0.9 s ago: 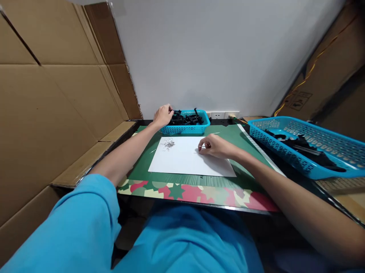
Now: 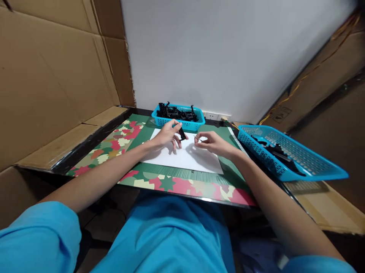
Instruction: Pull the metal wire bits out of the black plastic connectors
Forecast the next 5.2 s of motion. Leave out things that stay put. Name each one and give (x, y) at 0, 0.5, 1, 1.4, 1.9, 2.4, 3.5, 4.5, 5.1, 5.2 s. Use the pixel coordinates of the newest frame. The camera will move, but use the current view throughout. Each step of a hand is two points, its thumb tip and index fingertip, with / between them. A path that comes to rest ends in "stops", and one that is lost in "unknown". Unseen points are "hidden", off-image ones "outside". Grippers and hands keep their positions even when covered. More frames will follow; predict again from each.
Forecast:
black plastic connector: (181, 133) (188, 141) (189, 138) (187, 135) (186, 133) (187, 133) (186, 137) (191, 141) (191, 145) (192, 146)
left hand: (184, 124)/(181, 129) (194, 143)/(189, 146) (194, 141)/(189, 143) (193, 138)/(187, 141) (189, 129)/(190, 134) (191, 130)/(193, 134) (191, 135)/(189, 140) (188, 145)/(187, 141) (189, 147)/(189, 147) (189, 148)/(189, 147)
right hand: (195, 145)/(197, 146) (195, 140)/(196, 141) (193, 143)/(198, 141) (192, 140)/(192, 142) (193, 141)/(192, 142) (193, 143)/(192, 147) (192, 145)/(186, 148) (198, 141)/(194, 143) (201, 142)/(197, 143) (201, 140)/(196, 142)

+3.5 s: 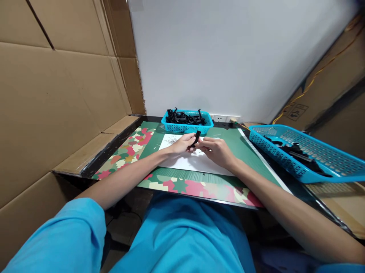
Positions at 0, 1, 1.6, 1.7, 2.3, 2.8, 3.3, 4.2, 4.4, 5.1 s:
black plastic connector: (196, 139) (200, 143) (201, 147) (202, 148) (200, 149) (200, 149) (200, 149) stops
left hand: (200, 137)/(199, 142) (197, 147)/(197, 143) (199, 149)/(199, 149) (199, 150)/(199, 149) (198, 152)/(198, 152) (198, 152)/(197, 153) (199, 151)/(198, 152) (199, 149)/(200, 146) stops
right hand: (202, 146)/(196, 150) (207, 142)/(204, 145) (210, 144)/(206, 145) (211, 141)/(206, 144) (200, 139)/(203, 144) (199, 141)/(202, 146) (200, 140)/(202, 145) (205, 140)/(206, 145) (203, 143)/(203, 147) (202, 146)/(203, 149)

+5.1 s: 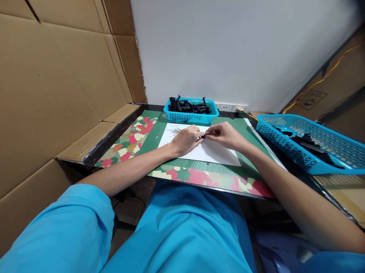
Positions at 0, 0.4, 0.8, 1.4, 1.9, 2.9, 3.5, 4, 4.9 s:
black plastic connector: (204, 136) (204, 137) (203, 136) (205, 132) (205, 130) (205, 138) (204, 138) (208, 136) (199, 128)
left hand: (203, 139)/(205, 137) (203, 139)/(207, 136) (203, 139)/(205, 136) (203, 136)/(205, 133) (203, 135)/(205, 131) (206, 141)/(205, 145) (206, 141)/(204, 145) (205, 140)/(208, 138) (200, 132)/(200, 127)
right hand: (207, 136)/(207, 139) (207, 135)/(209, 139) (208, 135)/(208, 138) (211, 135)/(206, 136) (215, 125)/(208, 126) (206, 128)/(211, 131) (206, 131)/(210, 134) (216, 118)/(216, 122) (214, 141)/(215, 140)

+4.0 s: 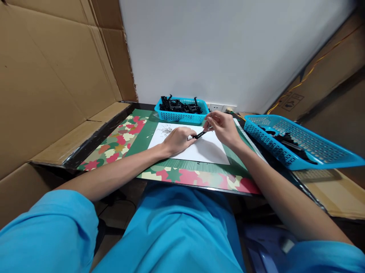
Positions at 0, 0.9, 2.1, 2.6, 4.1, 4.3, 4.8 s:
black plastic connector: (198, 135) (190, 127) (191, 133) (195, 127) (197, 130) (194, 127) (194, 125)
left hand: (195, 139)/(198, 138) (190, 131)/(190, 127) (196, 136)/(201, 132) (198, 130)/(201, 126) (197, 126)/(198, 130) (198, 127)/(199, 129) (196, 129)/(199, 127)
right hand: (206, 117)/(205, 122) (204, 140)/(205, 139) (197, 127)/(197, 127) (201, 124)/(201, 127) (197, 123)/(197, 126) (197, 123)/(198, 127) (196, 130)/(198, 129)

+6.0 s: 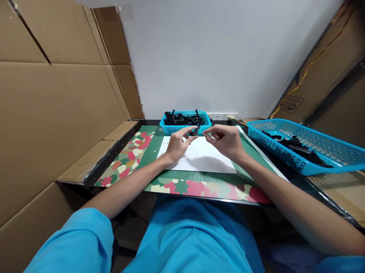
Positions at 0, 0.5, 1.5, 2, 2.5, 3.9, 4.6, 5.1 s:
black plastic connector: (196, 130) (200, 128) (201, 130) (200, 131) (199, 136) (198, 148) stops
left hand: (198, 137)/(198, 129) (198, 138)/(194, 136) (193, 138)/(195, 137) (195, 138)/(193, 137) (200, 138)/(197, 135) (200, 151)/(201, 150) (199, 151)/(197, 153) (199, 151)/(196, 154)
right hand: (205, 134)/(205, 136) (204, 136)/(204, 138) (201, 140)/(203, 142) (201, 140)/(202, 142) (204, 139)/(204, 139) (199, 139)/(200, 144) stops

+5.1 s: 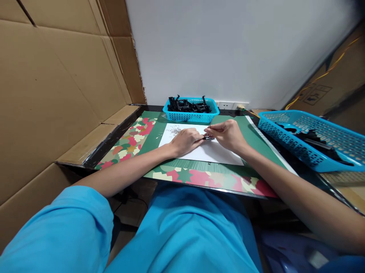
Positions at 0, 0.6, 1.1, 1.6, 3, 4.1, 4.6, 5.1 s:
left hand: (204, 140)/(201, 143) (206, 139)/(207, 137) (204, 140)/(205, 136) (203, 140)/(203, 138) (201, 134)/(203, 133) (204, 143)/(208, 139) stops
right hand: (205, 129)/(206, 132) (221, 113)/(219, 120) (253, 150)/(254, 148) (253, 154)/(252, 154) (251, 126)/(251, 129) (234, 137)/(231, 135) (243, 119)/(236, 115) (254, 109)/(244, 109)

